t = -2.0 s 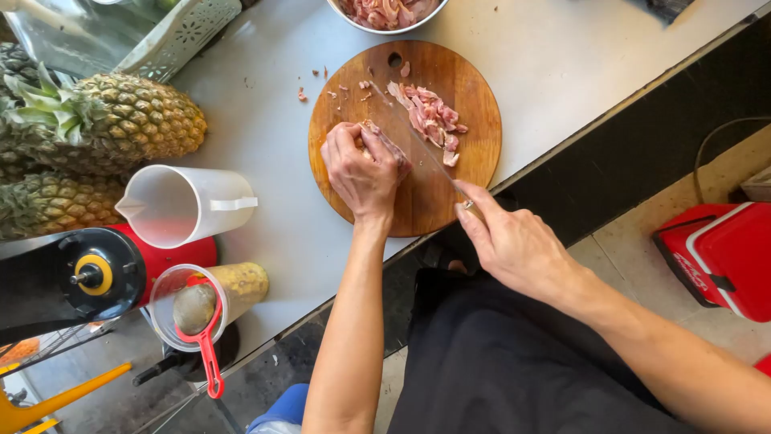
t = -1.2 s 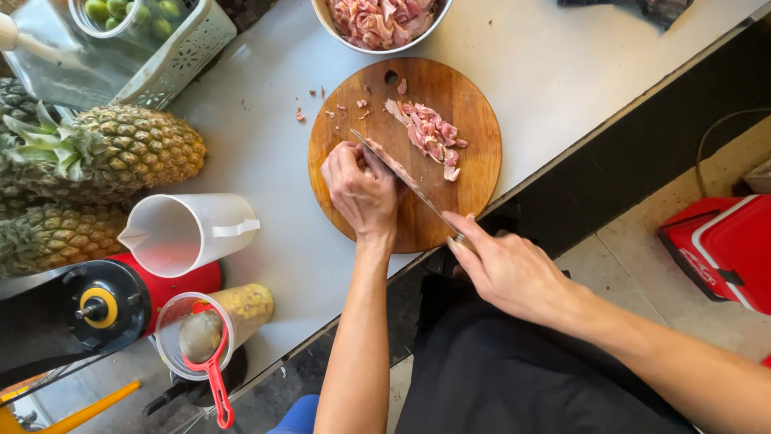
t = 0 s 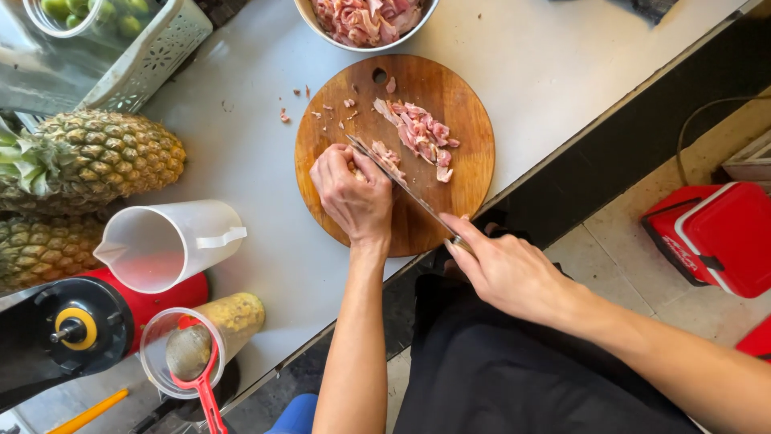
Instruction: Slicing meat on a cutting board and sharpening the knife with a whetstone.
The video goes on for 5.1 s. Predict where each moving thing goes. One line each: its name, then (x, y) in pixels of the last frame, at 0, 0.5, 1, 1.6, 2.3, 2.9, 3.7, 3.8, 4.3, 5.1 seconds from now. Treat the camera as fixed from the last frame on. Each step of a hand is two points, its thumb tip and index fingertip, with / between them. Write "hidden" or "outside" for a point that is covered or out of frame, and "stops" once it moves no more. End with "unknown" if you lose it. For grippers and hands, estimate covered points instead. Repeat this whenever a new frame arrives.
kitchen knife: (412, 193) (389, 176) (436, 143) (462, 148) (471, 149) (449, 205) (441, 164) (433, 165) (394, 182) (398, 194)
chunk of raw meat: (365, 166) (365, 167) (378, 174) (362, 191) (362, 191) (366, 180) (370, 191) (371, 186) (367, 173) (361, 180)
left hand: (354, 153)/(357, 160) (354, 153)/(357, 159) (353, 151)/(354, 155) (456, 222)/(456, 214) (424, 164)/(425, 147) (355, 151)/(345, 148) (366, 166)/(321, 144) (345, 152)/(324, 146) (364, 154)/(355, 153) (358, 157)/(356, 162)
right hand: (461, 253)/(442, 222) (433, 231)/(419, 201) (476, 202)/(460, 172) (516, 211)/(496, 181) (523, 212)/(502, 180) (504, 261)/(486, 235) (500, 212)/(484, 195) (490, 218)/(470, 191) (449, 242)/(434, 212) (446, 259)/(430, 228)

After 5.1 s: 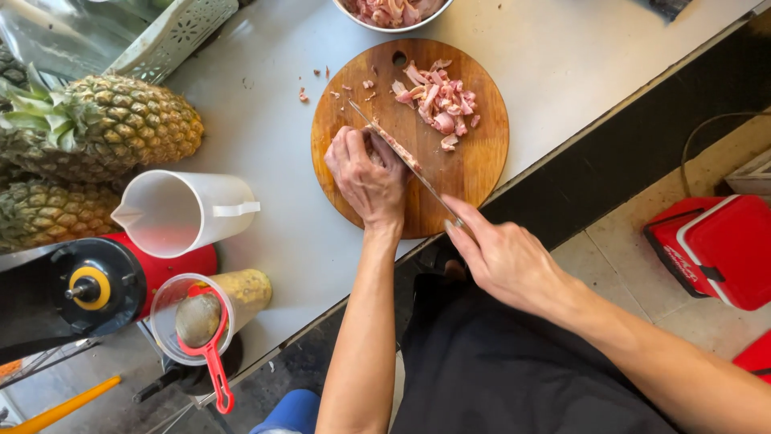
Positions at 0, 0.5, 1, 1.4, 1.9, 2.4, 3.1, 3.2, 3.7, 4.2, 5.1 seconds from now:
kitchen knife: (413, 170) (429, 181) (401, 155) (407, 158) (396, 147) (432, 179) (397, 152) (383, 135) (418, 171) (426, 177) (448, 138)
right hand: (458, 235)/(443, 206) (477, 248)/(460, 217) (445, 213)/(430, 186) (449, 215)/(433, 189) (436, 201)/(422, 175) (481, 237)/(462, 209) (441, 213)/(425, 184) (425, 194)/(408, 165) (464, 234)/(446, 205) (467, 234)/(450, 207) (483, 206)/(472, 179)

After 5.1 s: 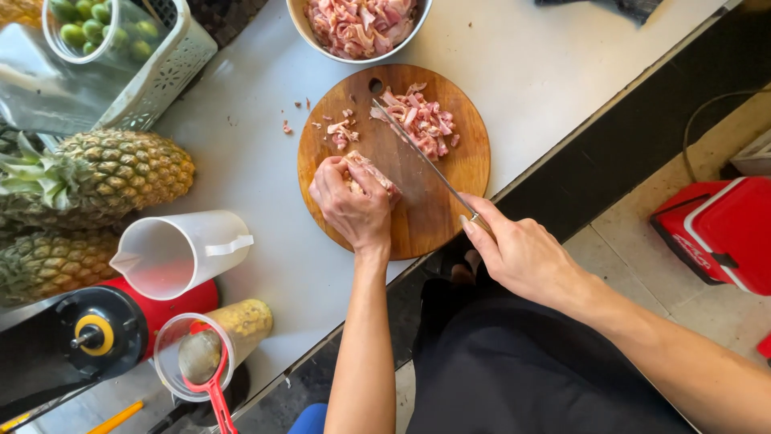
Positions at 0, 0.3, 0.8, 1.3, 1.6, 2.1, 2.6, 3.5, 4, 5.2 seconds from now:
kitchen knife: (428, 163) (382, 180) (364, 169) (380, 179) (359, 161) (380, 179) (412, 203) (441, 150) (414, 178) (395, 191)
chunk of raw meat: (370, 175) (361, 178) (356, 179) (359, 182) (357, 182) (358, 181) (360, 179) (369, 193) (375, 187) (358, 182)
left hand: (349, 163)/(351, 168) (350, 160)/(350, 167) (353, 163)/(353, 169) (354, 161)/(355, 168) (351, 163)/(353, 167) (351, 164)/(353, 169) (349, 161)/(353, 169) (363, 124)/(356, 128) (341, 157)/(333, 149) (352, 164)/(350, 163)
right hand: (467, 228)/(455, 199) (432, 240)/(418, 211) (414, 225)/(394, 197) (435, 241)/(418, 213) (406, 213)/(388, 186) (433, 241)/(416, 213) (462, 257)/(444, 229) (493, 219)/(477, 197) (454, 228)/(440, 205) (448, 246)/(429, 221)

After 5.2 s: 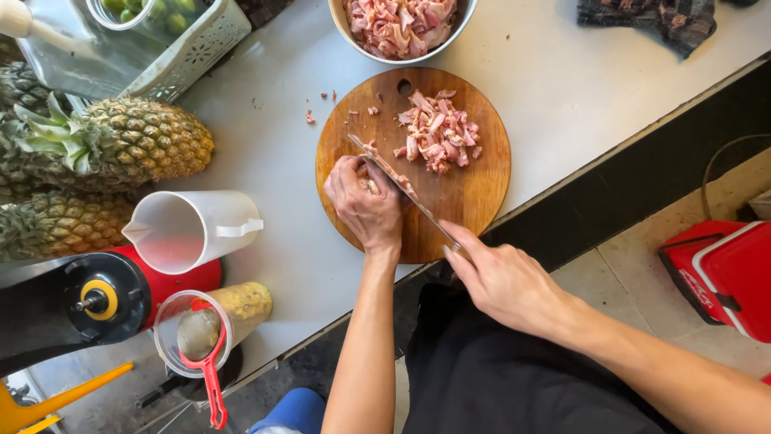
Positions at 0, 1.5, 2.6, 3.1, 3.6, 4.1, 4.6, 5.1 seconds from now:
kitchen knife: (410, 197) (434, 181) (381, 168) (410, 200) (422, 210) (402, 187) (443, 169) (416, 215)
right hand: (455, 259)/(439, 230) (469, 242)/(458, 212) (426, 231)/(408, 201) (454, 264)/(438, 231) (472, 276)/(459, 244) (443, 247)/(430, 218) (481, 245)/(469, 213) (467, 287)/(454, 253)

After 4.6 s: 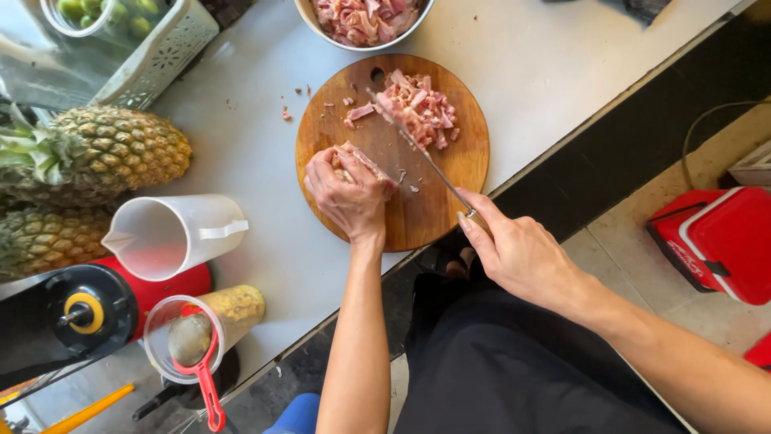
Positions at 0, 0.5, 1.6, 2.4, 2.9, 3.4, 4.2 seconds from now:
kitchen knife: (423, 152) (400, 201) (357, 158) (370, 167) (422, 162) (439, 209) (385, 188)
chunk of raw meat: (361, 168) (355, 170) (347, 172) (347, 173) (362, 169) (364, 167) (349, 170)
right hand: (466, 224)/(452, 194) (456, 267)/(441, 235) (421, 224)/(405, 197) (415, 219)/(402, 194) (460, 226)/(448, 195) (496, 262)/(479, 237) (433, 249)/(421, 220)

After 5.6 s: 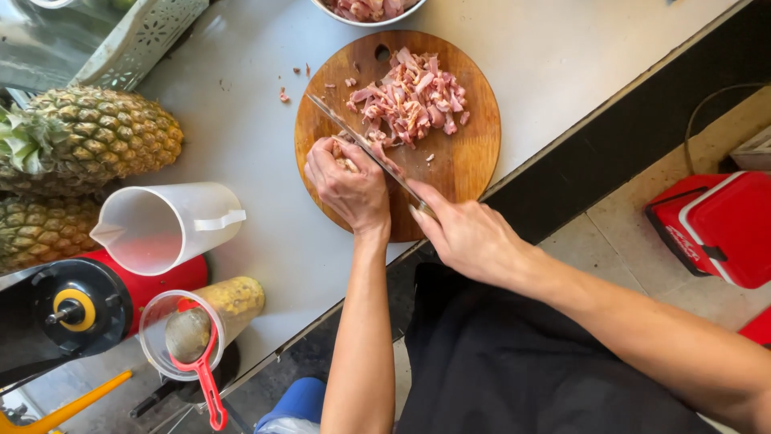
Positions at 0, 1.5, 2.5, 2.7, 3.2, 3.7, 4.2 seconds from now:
kitchen knife: (373, 156) (392, 182) (361, 146) (395, 178) (401, 180) (374, 158) (404, 161)
chunk of raw meat: (349, 160) (351, 159) (350, 160) (349, 160) (350, 158) (349, 160) (365, 155)
right hand: (422, 218)/(406, 186) (450, 250)/(433, 217) (410, 206)/(393, 178) (450, 245)/(432, 213) (453, 243)/(436, 212) (419, 213)/(408, 187) (452, 230)/(437, 198)

